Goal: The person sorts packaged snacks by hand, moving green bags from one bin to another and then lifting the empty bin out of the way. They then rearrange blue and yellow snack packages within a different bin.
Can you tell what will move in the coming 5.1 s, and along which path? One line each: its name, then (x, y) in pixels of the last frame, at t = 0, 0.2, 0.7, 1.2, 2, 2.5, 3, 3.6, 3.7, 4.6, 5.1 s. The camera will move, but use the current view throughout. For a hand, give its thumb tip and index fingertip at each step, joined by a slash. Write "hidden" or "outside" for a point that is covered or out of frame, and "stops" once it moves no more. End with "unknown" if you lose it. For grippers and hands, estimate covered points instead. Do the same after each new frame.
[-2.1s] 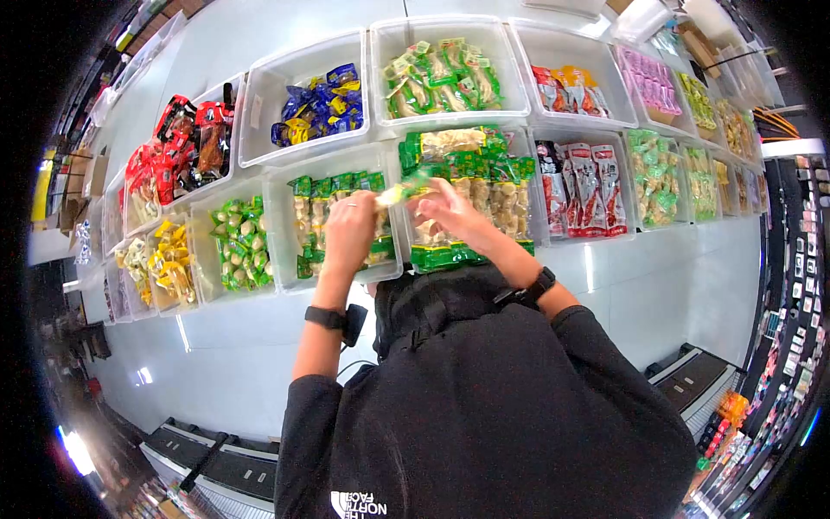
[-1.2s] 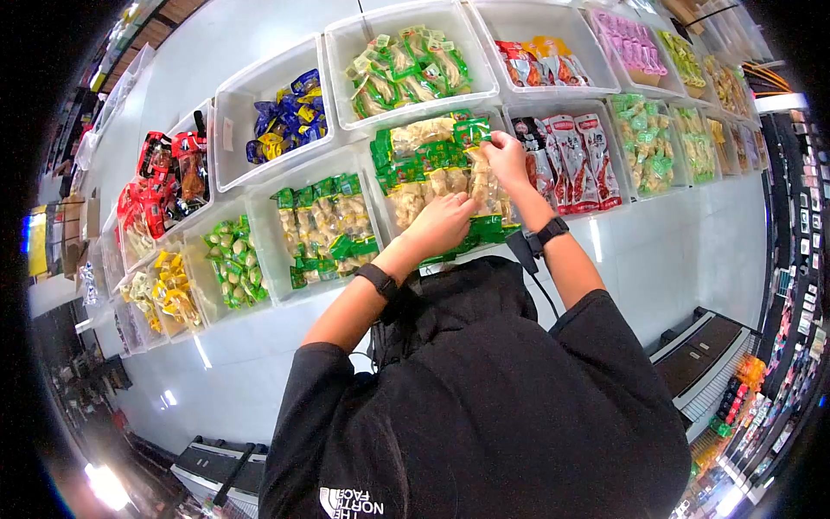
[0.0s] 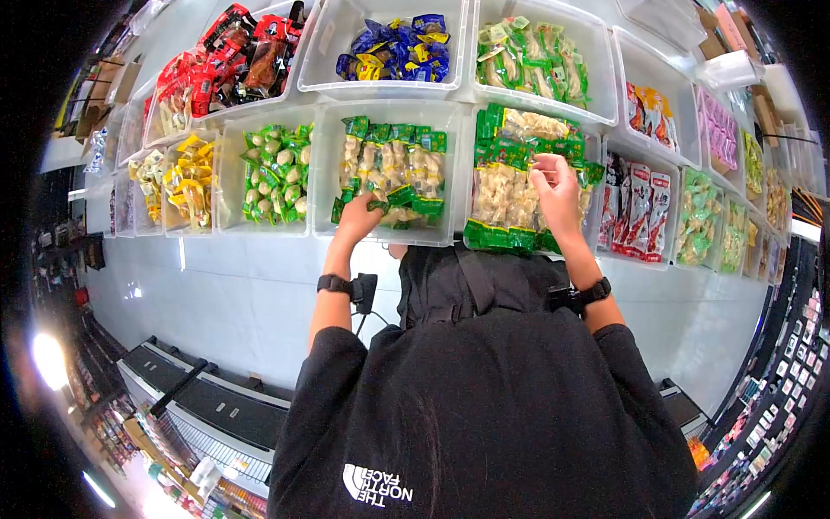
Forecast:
green and clear snack packet: (377, 201) (391, 210) (471, 193) (573, 211) (591, 184) (587, 190) (593, 181) stops
green and clear snack packet: hidden hidden hidden hidden hidden hidden hidden (393, 198) (392, 197) (399, 169) (523, 154)
left hand: (378, 207)/(373, 200) (379, 207)/(379, 200) (437, 148)/(459, 144) (556, 229)/(550, 227) (581, 212)/(587, 201) (557, 209)/(569, 207) (386, 185)/(370, 187) (398, 186)/(384, 193) (397, 186)/(384, 192) (407, 167)/(395, 165) (497, 205)/(507, 177)
right hand: (531, 170)/(534, 155) (477, 189)/(475, 161) (471, 233)/(470, 168) (588, 191)/(583, 182) (590, 161)/(607, 150) (594, 164)/(609, 157) (489, 173)/(494, 149) (433, 199)/(433, 182) (430, 198)/(431, 180) (453, 194)/(455, 175) (519, 168)/(512, 162)

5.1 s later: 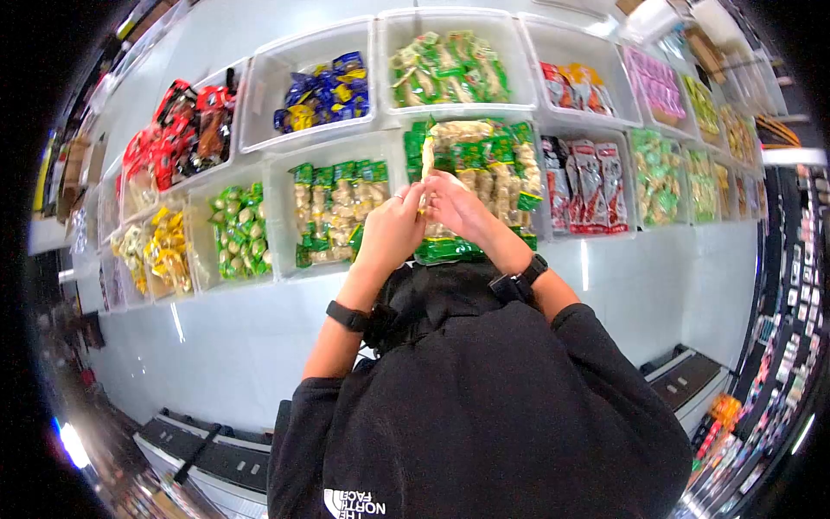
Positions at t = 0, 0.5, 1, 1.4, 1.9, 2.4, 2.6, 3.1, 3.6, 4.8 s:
green and clear snack packet: (428, 162) (511, 183) (505, 183) (495, 191) hidden hidden hidden hidden hidden hidden
green and clear snack packet: hidden hidden hidden (336, 207) (341, 221) (338, 229) (370, 202) (464, 181) (478, 181) (475, 178)
green and clear snack packet: hidden hidden hidden hidden hidden hidden hidden hidden (349, 207) (323, 206)
left hand: (419, 217)/(421, 188) (480, 231)/(498, 206) (480, 226)/(495, 212) (340, 224)/(336, 219) (350, 231)/(339, 235) (344, 233)/(340, 226) (377, 241)/(372, 221) (455, 246)/(465, 224) (466, 240)/(482, 225) (341, 220)/(341, 224)
right hand: (432, 177)/(427, 173) (508, 186)/(513, 174) (519, 186)/(529, 173) (483, 176)/(485, 164) (447, 178)/(448, 165) (411, 210)/(410, 199) (387, 212)/(391, 205) (467, 193)/(464, 190) (498, 184)/(506, 164) (403, 198)/(402, 192)

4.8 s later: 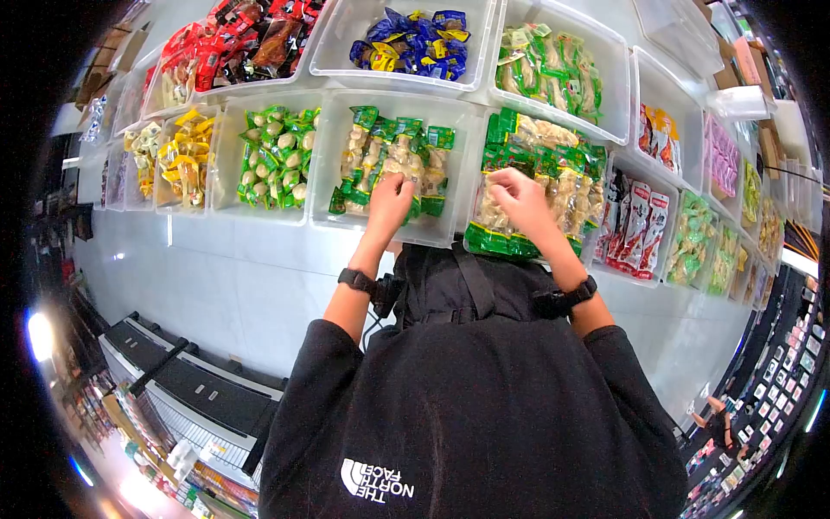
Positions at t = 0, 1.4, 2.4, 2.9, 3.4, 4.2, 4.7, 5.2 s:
green and clear snack packet: (399, 161) (550, 186) (550, 189) (550, 189) (550, 189) hidden hidden hidden
green and clear snack packet: (436, 169) (436, 169) (439, 166) (485, 150) (589, 194) (584, 193) hidden hidden
green and clear snack packet: hidden (357, 149) (357, 149) (357, 149) (357, 149) (357, 149) (353, 145) (380, 138)
left hand: (410, 181)/(405, 184) (524, 241)/(535, 234) (442, 182)/(427, 183) (483, 218)/(494, 205) (564, 246)/(579, 241) (396, 172)/(390, 158) (367, 168)/(343, 158) (382, 166)/(384, 173)
right hand: (486, 184)/(484, 177) (552, 202)/(558, 182) (474, 197)/(473, 183) (484, 172)/(476, 171) (585, 206)/(581, 195) (576, 198)/(584, 187) (489, 174)/(500, 152) (457, 188)/(458, 174)

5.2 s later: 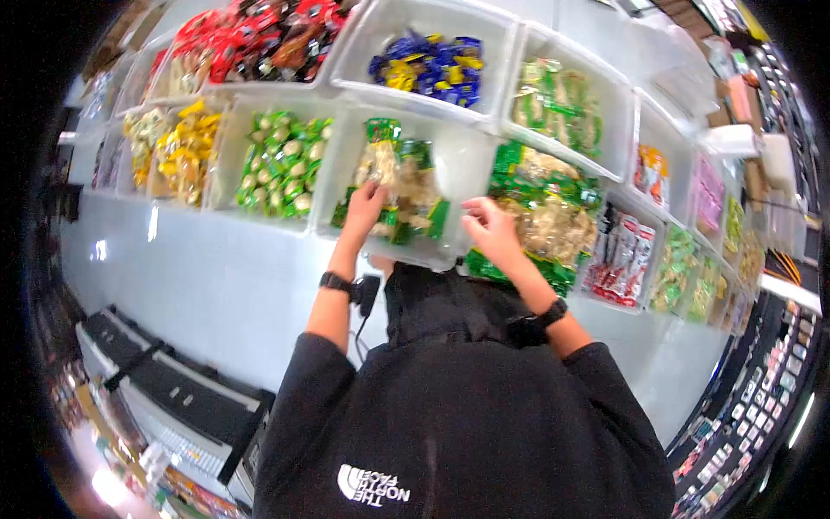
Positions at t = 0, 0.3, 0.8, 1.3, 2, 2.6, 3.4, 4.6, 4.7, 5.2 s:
green and clear snack packet: (381, 163) (495, 208) (558, 232) (558, 223) (558, 223) hidden hidden hidden hidden hidden
green and clear snack packet: hidden (358, 169) (358, 169) (358, 169) (362, 161) (455, 205) (520, 187) (509, 213) (511, 211) (501, 215)
left hand: (379, 191)/(379, 198) (479, 234)/(475, 232) (533, 261)/(542, 217) (459, 213)/(462, 197) (361, 177)/(349, 169) (440, 219)/(444, 211) (483, 213)/(476, 192) (364, 204)/(343, 187) (364, 205)/(344, 186) (369, 203)/(362, 196)
right hand: (454, 217)/(454, 203) (500, 199)/(501, 191) (565, 210)/(567, 206) (569, 215)/(582, 204) (504, 208)/(503, 195) (486, 171)/(480, 168) (563, 165)/(569, 151) (510, 211)/(514, 186) (516, 211)/(522, 185) (490, 213)/(489, 198)

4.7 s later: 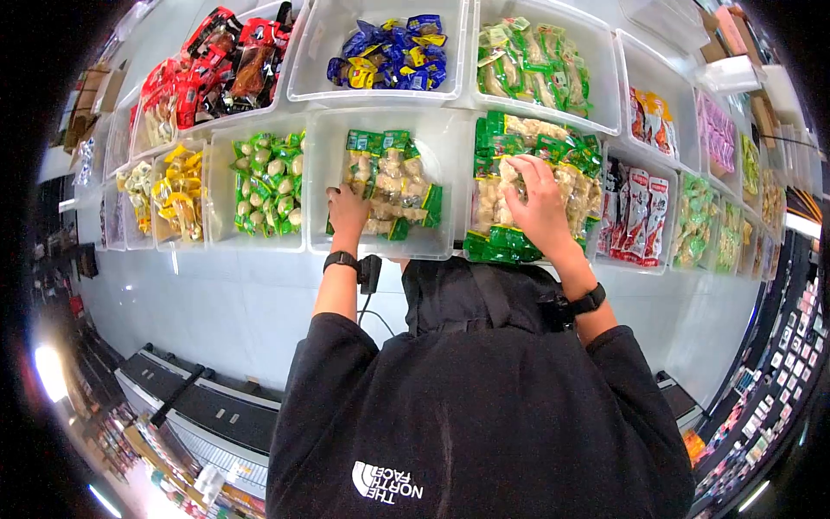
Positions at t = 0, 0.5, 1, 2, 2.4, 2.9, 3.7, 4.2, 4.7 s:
green and clear snack packet: (358, 178) (359, 180) (480, 191) (590, 214) (618, 211) (596, 206) (594, 214) (596, 208) (590, 208)
green and clear snack packet: hidden hidden (457, 218) (464, 217) (485, 240) (479, 241) (484, 245) (472, 246) (470, 246)
left hand: (364, 200)/(341, 186) (363, 201)/(354, 195) (443, 227)/(451, 221) (457, 188)/(465, 174) (479, 205)/(485, 192) (462, 207)/(467, 195) (466, 211)/(472, 199) (452, 211)/(456, 201) (451, 210)/(454, 197)
right hand: (512, 185)/(514, 156) (485, 192)/(482, 176) (480, 192)/(473, 176) (602, 200)/(610, 190) (628, 193)/(625, 190) (604, 195)/(612, 193) (603, 204)/(613, 197) (602, 198)/(605, 184) (603, 207)/(609, 199)

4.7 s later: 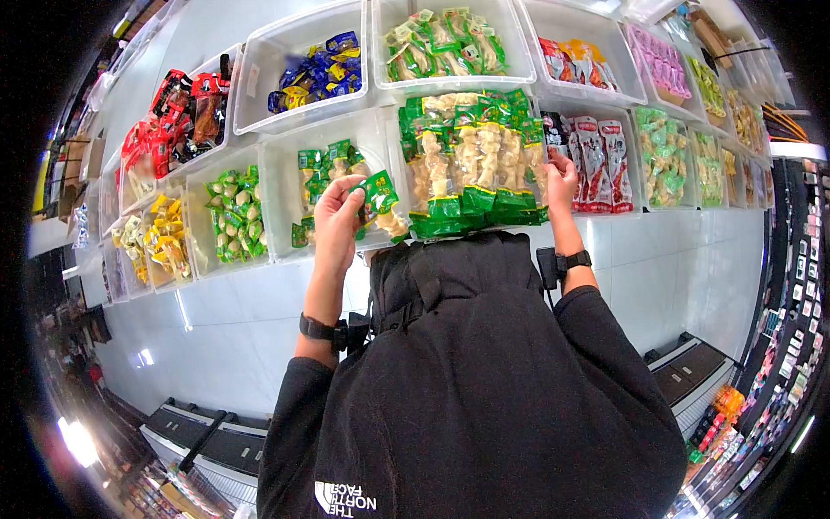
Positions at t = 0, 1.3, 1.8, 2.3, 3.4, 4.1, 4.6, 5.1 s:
green and clear snack packet: (386, 213) (457, 159) (425, 163) (415, 158) stops
green and clear snack packet: hidden hidden (314, 216) (330, 217) (396, 149) (467, 137) (461, 150) (464, 152)
left hand: (361, 184)/(364, 173) (438, 149)/(445, 132) (448, 167)/(453, 139) (330, 199)/(321, 197) (423, 179)/(414, 169) (448, 163)/(442, 159) (465, 181)/(450, 179) (320, 229)/(317, 216)
right hand: (546, 159)/(552, 150) (453, 184)/(463, 169) (461, 187)/(474, 171) (431, 199)/(434, 184) (419, 163)/(422, 132) (494, 126)/(495, 123) (486, 137)/(495, 119) (470, 139)/(474, 128)

